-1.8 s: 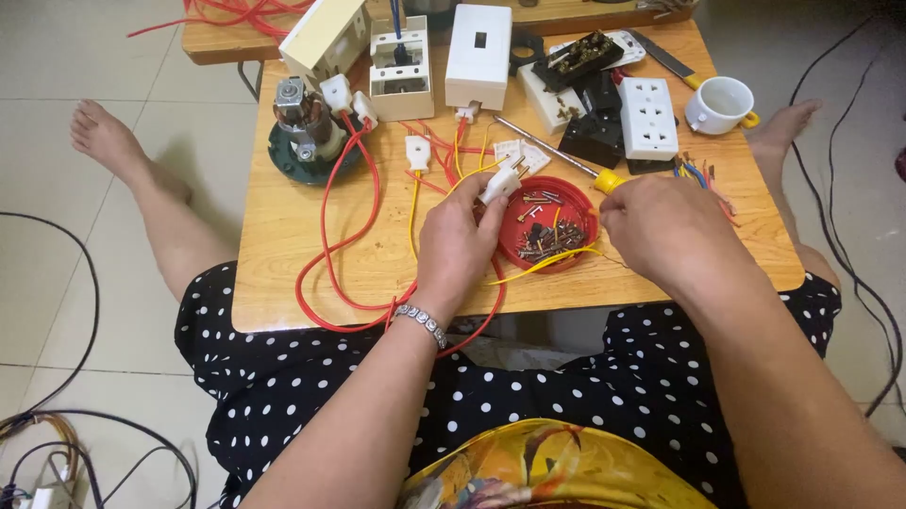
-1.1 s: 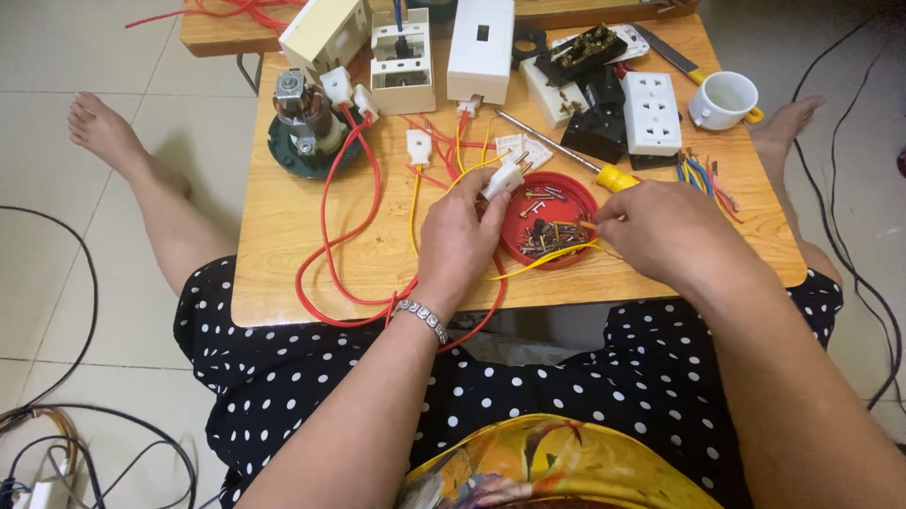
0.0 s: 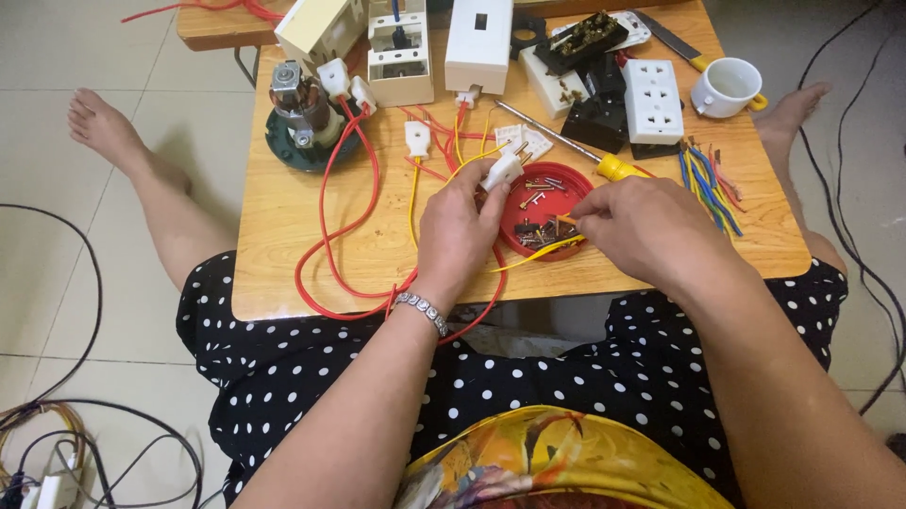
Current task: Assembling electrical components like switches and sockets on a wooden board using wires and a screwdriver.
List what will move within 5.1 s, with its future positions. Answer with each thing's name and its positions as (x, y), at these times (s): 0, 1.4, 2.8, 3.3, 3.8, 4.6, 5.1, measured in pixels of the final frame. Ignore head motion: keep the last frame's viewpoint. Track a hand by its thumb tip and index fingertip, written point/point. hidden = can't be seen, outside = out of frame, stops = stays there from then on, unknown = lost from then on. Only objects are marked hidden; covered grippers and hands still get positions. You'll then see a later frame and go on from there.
small orange screwdriver: (568, 219) (581, 188) (559, 188) (560, 187) (574, 196) (573, 198) (563, 193)
white plug cover half: (504, 171) (504, 171) (522, 147) (535, 154) (534, 157) (532, 167) (531, 168)
white plug base half: (500, 167) (500, 166) (518, 143) (532, 150) (530, 153) (528, 162) (527, 163)
red cord with brass plug prongs: (340, 317) (339, 319) (356, 315) stops
left hand: (503, 189)/(498, 169) (502, 191)/(498, 169) (520, 168)/(512, 139) (528, 173)/(525, 150) (531, 178)/(528, 155) (530, 187)/(526, 169) (530, 185)/(526, 167)
right hand: (591, 229)/(582, 224) (590, 205)/(590, 193) (578, 182)/(571, 195) (566, 207)/(559, 193) (573, 220)/(566, 186) (576, 222)/(567, 194) (582, 216)/(570, 205)

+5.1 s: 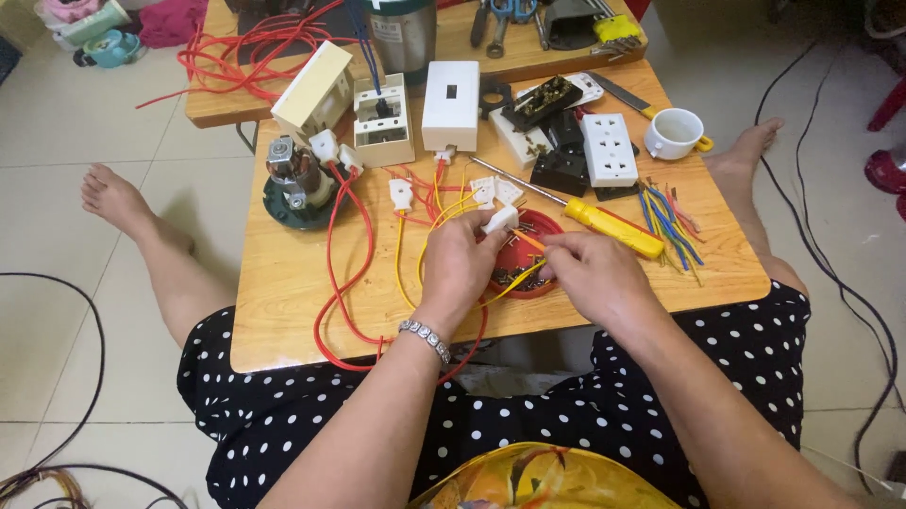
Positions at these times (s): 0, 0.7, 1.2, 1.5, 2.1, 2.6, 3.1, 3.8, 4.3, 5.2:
small orange screwdriver: (532, 242) (532, 244) (531, 246) (531, 246) (543, 250) (551, 247) (551, 248) (548, 246) (547, 243) (541, 185)
white plug cover half: (503, 221) (502, 221) (503, 224) (503, 224) (503, 226) (512, 221) (512, 221) (512, 222) (510, 214) (488, 199)
white plug base half: (498, 216) (498, 217) (499, 220) (499, 220) (499, 221) (510, 217) (509, 218) (509, 219) (510, 211) (485, 196)
left hand: (503, 237)/(499, 220) (501, 240)/(497, 220) (501, 241)/(497, 224) (504, 241)/(498, 224) (503, 242)/(501, 223) (509, 241)/(503, 223) (511, 241)/(505, 224) (511, 243)/(510, 221) (492, 236)/(508, 204) (494, 218)/(479, 191)
right hand: (550, 262)/(541, 252) (548, 265)/(540, 250) (549, 265)/(539, 253) (546, 264)/(538, 254) (550, 271)/(540, 243) (558, 265)/(551, 244) (557, 265)/(548, 244) (558, 265)/(550, 248) (564, 266)/(552, 247) (539, 206)/(539, 210)

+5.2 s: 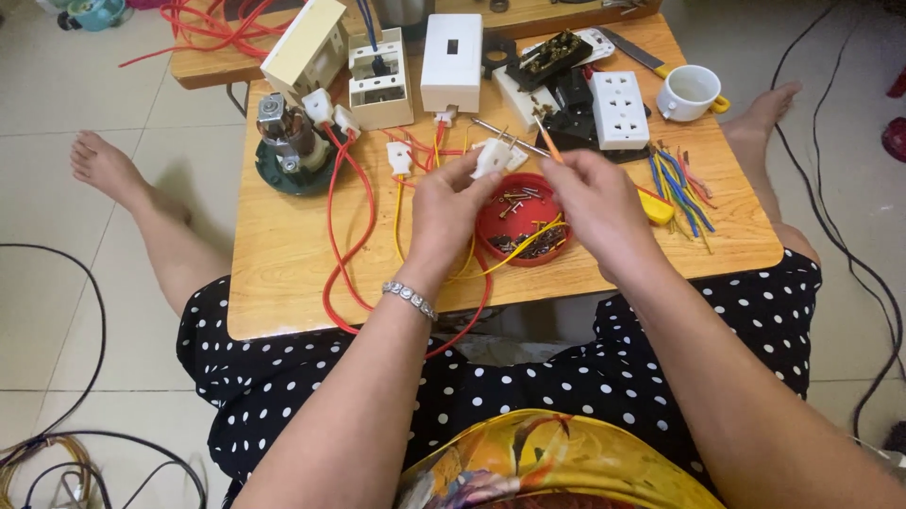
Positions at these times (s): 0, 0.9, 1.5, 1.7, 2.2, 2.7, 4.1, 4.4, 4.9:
small orange screwdriver: (549, 143) (536, 141) (580, 121) (559, 120) (526, 142) (501, 181) hidden hidden hidden
white plug cover half: (493, 158) (503, 173) (551, 156) (538, 145) (511, 151) stops
white plug base half: (490, 156) (499, 174) (458, 161) (465, 164) (476, 161) (483, 156) hidden hidden hidden
left hand: (499, 179)/(483, 150) (511, 205)/(505, 157) (467, 173)/(470, 170) (470, 175)/(470, 172) (473, 176)/(471, 158) (487, 177)/(472, 147) (464, 147)/(474, 149) (452, 154)/(473, 154) (475, 151)/(482, 164)
right hand: (547, 165)/(546, 170) (503, 164)/(517, 167) (561, 153)/(562, 131) (542, 159)/(545, 127) (537, 157)/(529, 149) (516, 197)/(494, 161) (502, 204)/(471, 174) (497, 211)/(462, 172) (504, 203)/(472, 174)

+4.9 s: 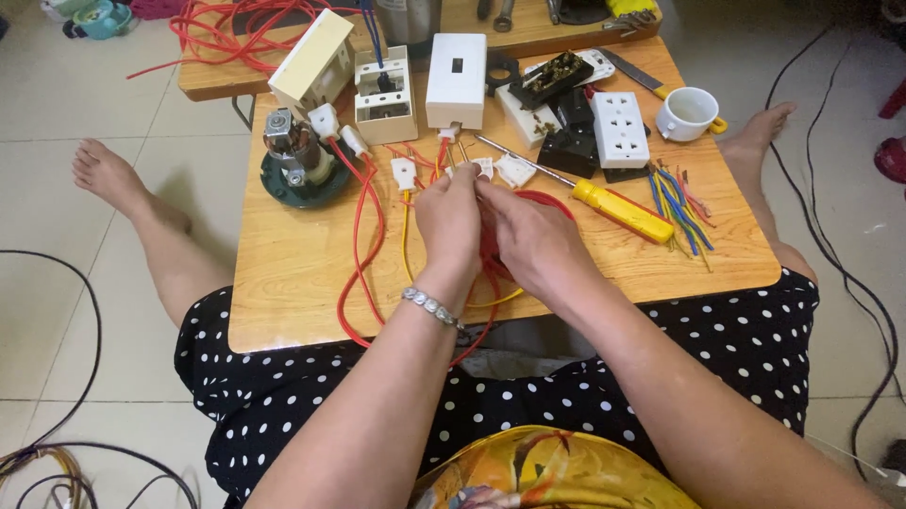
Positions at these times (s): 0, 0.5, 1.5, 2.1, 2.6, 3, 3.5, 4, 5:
small orange screwdriver: hidden hidden hidden (549, 177) (567, 164) (578, 162) (543, 185) (534, 186) (583, 153)
white plug base half: hidden hidden (456, 182) (490, 180) (531, 201) (523, 193) (507, 196) (505, 204) (539, 171)
red cord with brass plug prongs: (360, 341) (359, 340) (349, 348) (350, 347) (348, 346) (348, 345) (348, 348) (343, 353) (341, 353)
left hand: (478, 168)/(484, 180) (454, 178)/(468, 176) (466, 177)/(476, 177) (492, 178)/(491, 174) (527, 209)/(531, 197) (536, 206)/(536, 180) (498, 183)/(513, 180) (505, 188)/(504, 170) (486, 196)/(480, 192)
right hand: (505, 219)/(474, 190) (490, 222)/(453, 195) (543, 220)/(522, 197) (528, 191)/(528, 184) (531, 184)/(536, 181) (538, 169)/(542, 165) (511, 196)/(513, 195) (509, 202)/(514, 209) (554, 179)/(562, 169)

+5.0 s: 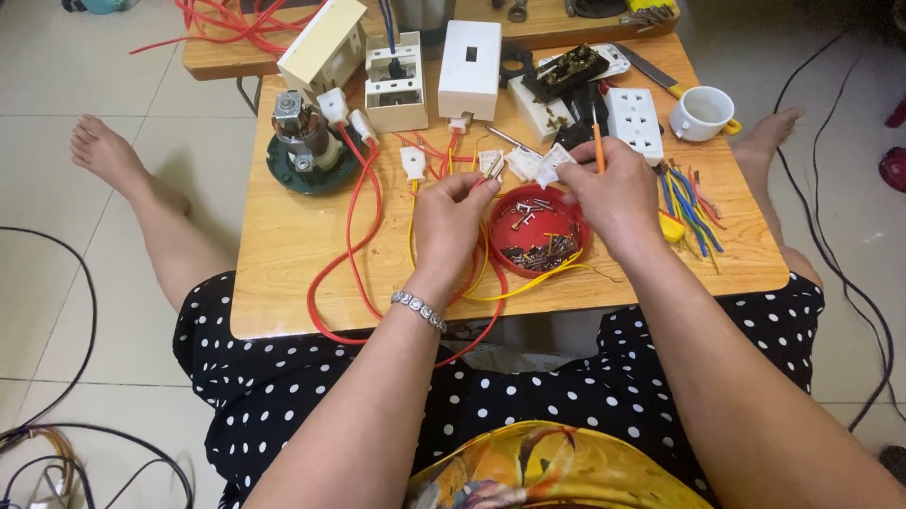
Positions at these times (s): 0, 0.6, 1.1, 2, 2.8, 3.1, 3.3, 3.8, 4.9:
small orange screwdriver: (599, 147) (597, 133) (599, 131) (587, 185) (540, 200) (539, 211) (539, 209) (536, 213) (531, 210)
white plug base half: (553, 164) (548, 155) (554, 159) (516, 148) stops
left hand: (498, 187)/(492, 183) (493, 194)/(490, 192) (482, 190)/(483, 185) (487, 191)/(490, 190) (504, 180)/(512, 186) (510, 185)/(509, 185) (506, 185)/(508, 185) (502, 190)/(502, 191) (496, 187)/(492, 188)
right hand: (568, 172)/(576, 163) (565, 160)/(576, 146) (572, 158)/(578, 146) (562, 219)/(568, 171) (563, 221)/(553, 209) (559, 230)/(551, 218) (562, 228)/(551, 216) (561, 222)/(545, 219) (544, 235)/(537, 211)

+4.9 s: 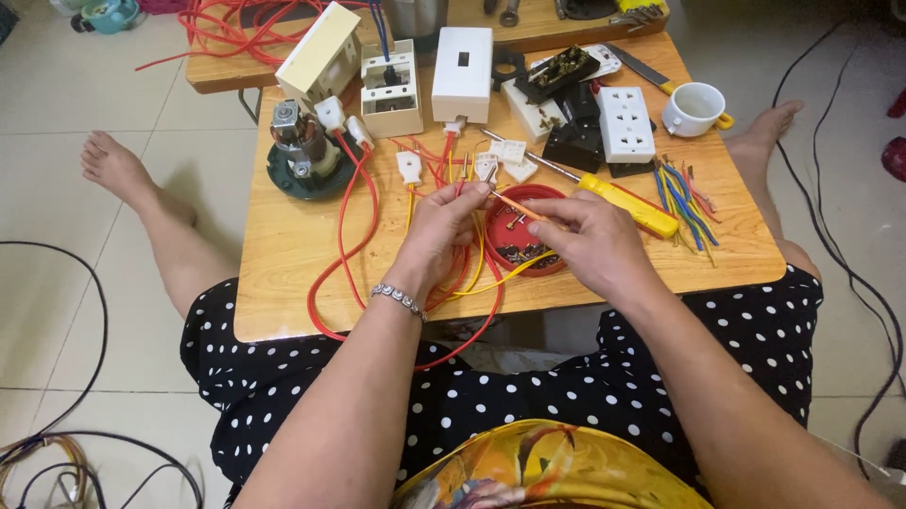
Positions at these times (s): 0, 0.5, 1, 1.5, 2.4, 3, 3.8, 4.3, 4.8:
right hand: (538, 233)/(530, 210) (537, 237)/(523, 205) (535, 238)/(528, 205) (542, 232)/(539, 205) (542, 239)/(549, 223) (542, 235)/(546, 221) (541, 228)/(539, 217) (529, 234)/(523, 214) (536, 217)/(519, 213)

